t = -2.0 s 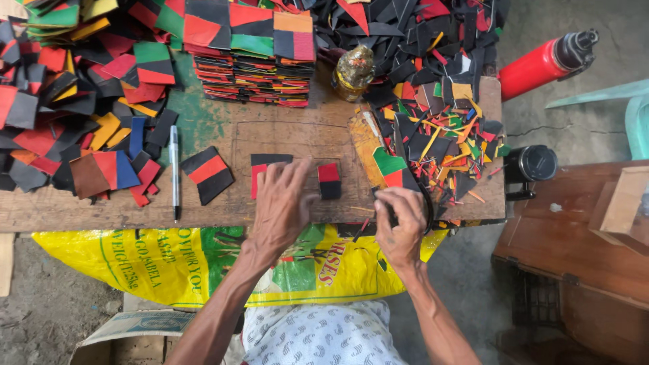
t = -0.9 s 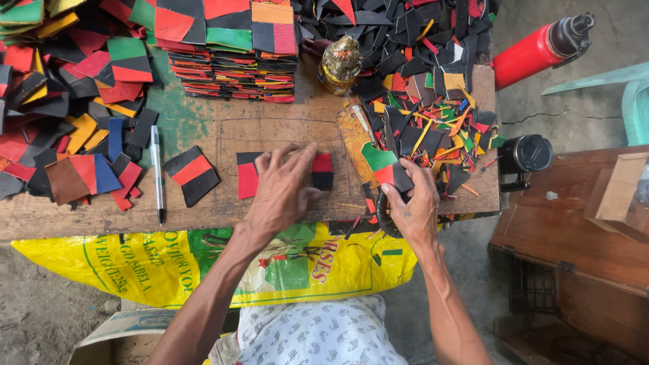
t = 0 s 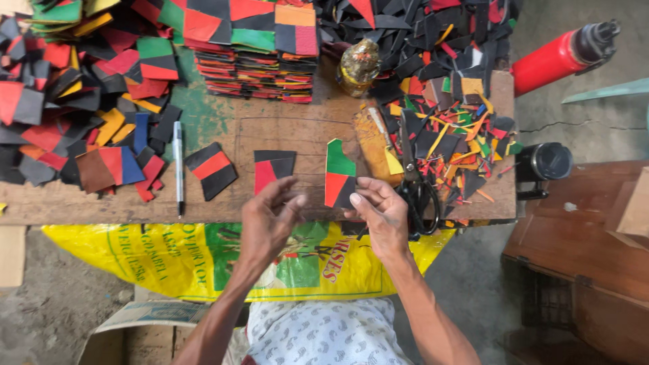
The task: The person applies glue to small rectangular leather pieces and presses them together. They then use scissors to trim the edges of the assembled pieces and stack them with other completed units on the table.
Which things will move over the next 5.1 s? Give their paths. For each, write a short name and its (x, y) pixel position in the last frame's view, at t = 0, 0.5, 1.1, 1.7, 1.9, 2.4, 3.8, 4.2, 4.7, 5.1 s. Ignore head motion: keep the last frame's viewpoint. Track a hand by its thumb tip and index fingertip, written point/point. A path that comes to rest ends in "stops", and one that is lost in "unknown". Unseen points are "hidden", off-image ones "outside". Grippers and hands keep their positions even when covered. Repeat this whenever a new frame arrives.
green, orange and black notched leather piece: (340, 175) (311, 167) (311, 165) (315, 174) (313, 174) (314, 181) (313, 180) (313, 180) (298, 162) (309, 200)
left hand: (301, 199)/(294, 181) (300, 192)/(301, 184) (304, 185)/(303, 178) (314, 148)/(305, 127) (312, 139)/(312, 129) (303, 217)/(305, 206) (317, 213)/(313, 207) (319, 212)/(315, 206) (297, 201)/(294, 187) (289, 165)/(300, 163)
right hand: (356, 199)/(358, 182) (342, 191)/(346, 177) (334, 186)/(331, 177) (336, 187)/(332, 178) (337, 187)/(336, 180) (336, 185)/(336, 180) (333, 185)/(329, 172) (336, 188)/(324, 175) (335, 186)/(333, 167) (335, 185)/(334, 168)

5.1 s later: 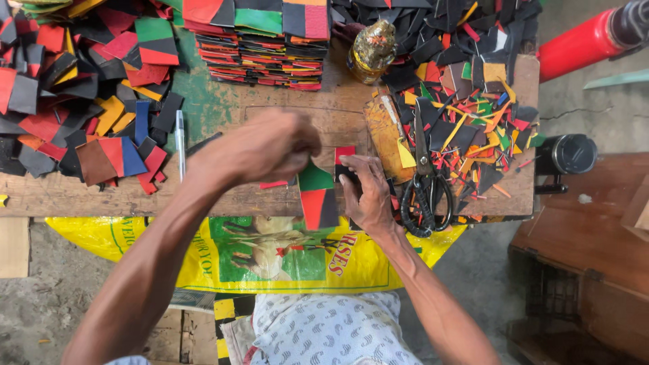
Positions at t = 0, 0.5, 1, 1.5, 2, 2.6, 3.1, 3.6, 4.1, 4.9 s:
green, orange and black notched leather piece: (317, 195) (321, 162) (322, 161) (315, 150) stops
black-handled scissors: (424, 170) (424, 170) (424, 170) (424, 170) (423, 172) (453, 165) (457, 152) stops
left hand: (296, 155)/(308, 153) (308, 124)/(315, 121) (310, 123)/(322, 120) (248, 151)/(252, 139) (309, 206)/(310, 192) (315, 202)/(314, 195) (300, 197)/(299, 186) (286, 179)/(286, 159) (284, 178)/(285, 157) (225, 193)/(220, 186)
right hand: (344, 176)/(344, 158) (344, 178)/(340, 168) (337, 179)/(338, 168) (339, 181)/(340, 169) (425, 194)/(438, 177) (440, 201)/(462, 186) (360, 197)/(363, 176) (320, 189)/(322, 155) (313, 188)/(314, 155) (386, 192)/(393, 210)

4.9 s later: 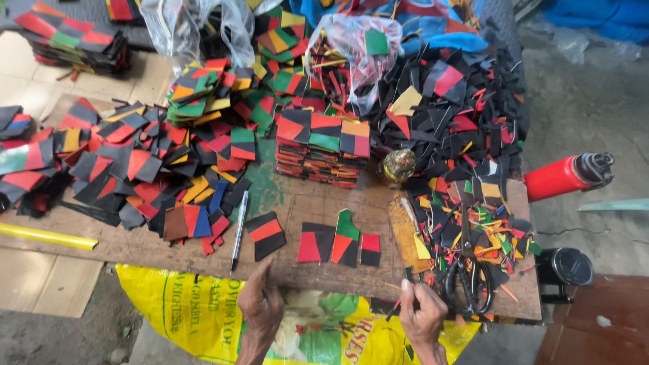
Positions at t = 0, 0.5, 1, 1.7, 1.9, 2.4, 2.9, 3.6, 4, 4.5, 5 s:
clear plastic bag of red and yellow trimmings: (353, 56) (353, 56) (353, 56) (353, 56) (353, 56) (353, 56) (353, 56) (362, 53) (368, 62) (361, 56) (360, 44)
left hand: (273, 271)/(270, 265) (284, 273)/(283, 265) (283, 284)/(283, 277) (286, 276)/(286, 265) (285, 275)/(285, 265) (257, 131)/(255, 127) (287, 97)/(274, 91) (333, 61)/(337, 60) (337, 88)/(318, 66) (345, 90)/(318, 71) (339, 86)/(317, 72)
right hand: (405, 282)/(412, 299) (394, 276)/(404, 297) (393, 283)/(403, 301) (391, 283)/(401, 304) (392, 281)/(403, 303) (389, 251)/(397, 267) (394, 243)/(401, 255) (403, 232)/(408, 238) (410, 199)/(413, 202) (352, 80)/(364, 69) (351, 63)/(358, 69)

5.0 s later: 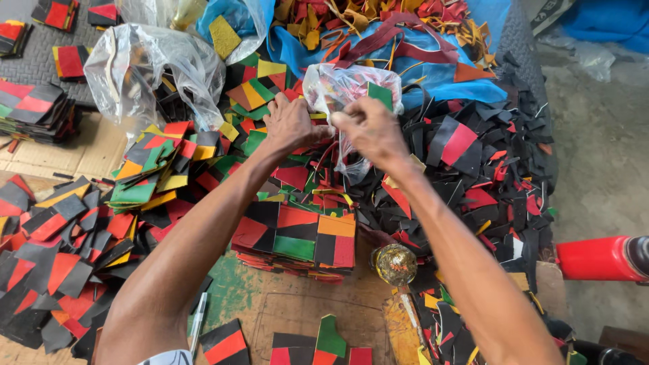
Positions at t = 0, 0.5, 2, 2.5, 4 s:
clear plastic bag of red and yellow trimmings: (351, 101) (353, 104) (365, 96) (366, 98) (361, 103)
left hand: (331, 135)/(305, 115) (319, 97)/(322, 85) (223, 134)/(203, 98) (321, 169)/(304, 165) (318, 195)/(310, 179)
right hand: (343, 119)/(352, 122) (382, 93)/(382, 100) (417, 92)/(422, 96) (414, 97)/(419, 100) (408, 102)/(412, 106)

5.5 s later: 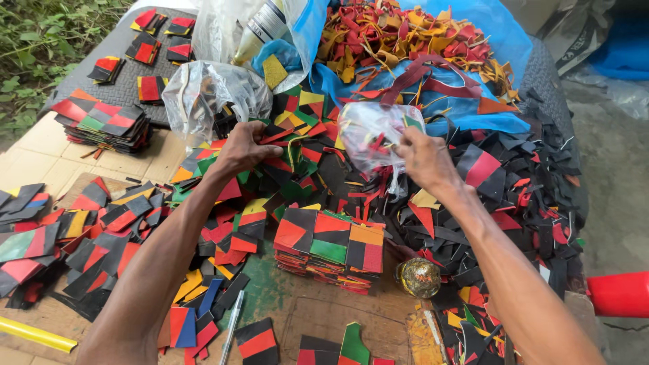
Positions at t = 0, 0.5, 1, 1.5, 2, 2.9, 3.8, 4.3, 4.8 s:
clear plastic bag of red and yellow trimmings: (378, 137) (370, 149) stops
handful of green, red and black leather pieces: (279, 150) (285, 148) (241, 153) (228, 167) (228, 167) (228, 167) hidden hidden hidden
thin red leather strip: hidden (292, 139) (376, 160) (396, 187) stops
left hand: (281, 151)/(269, 144) (293, 156)/(294, 139) (235, 159)/(229, 134) (293, 207)/(328, 189) (304, 202)/(317, 192) (291, 188)/(299, 181) (232, 164)/(240, 143) (172, 196)/(174, 185) (257, 216)/(236, 225)
right hand: (402, 144)/(406, 139) (310, 151)/(299, 131) (390, 166)/(390, 159) (453, 199)/(450, 176) (469, 202)/(468, 181) (497, 213)/(495, 194) (503, 225)/(502, 206) (508, 233)/(508, 219) (511, 247)/(511, 231)

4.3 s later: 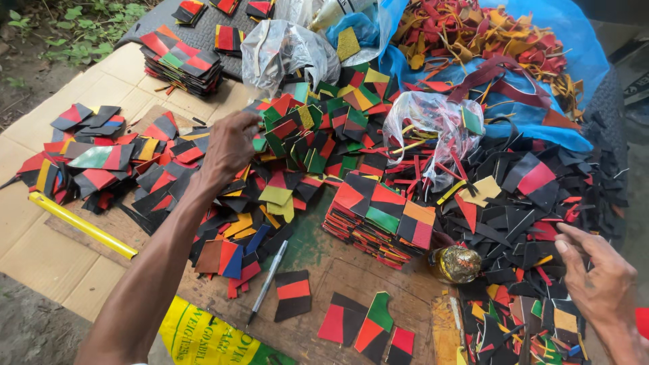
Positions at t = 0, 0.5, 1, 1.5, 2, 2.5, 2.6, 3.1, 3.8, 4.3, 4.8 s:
yellow, red and black leather piece: (294, 123) (294, 123) (294, 123) (294, 123) (294, 123) (294, 123) (294, 123) (294, 123) (265, 119) (361, 278) (384, 354)
left hand: (254, 127)/(258, 117) (318, 168)/(297, 171) (311, 158)/(309, 160) (304, 161)/(301, 164) (281, 184)/(269, 194) (282, 220)/(293, 204) (280, 216)/(291, 205) (291, 122)/(286, 104) (249, 123)/(245, 116) (342, 290)/(352, 274) (350, 346)/(351, 332)
right hand: (562, 242)/(565, 230) (562, 254)/(566, 240) (562, 262)/(565, 247) (553, 267)/(556, 248) (525, 273)/(526, 251) (488, 283)/(490, 261) (487, 284)/(489, 263) (443, 231)/(444, 212) (459, 253)/(459, 231) (415, 309)/(419, 272) (401, 348)/(411, 319)

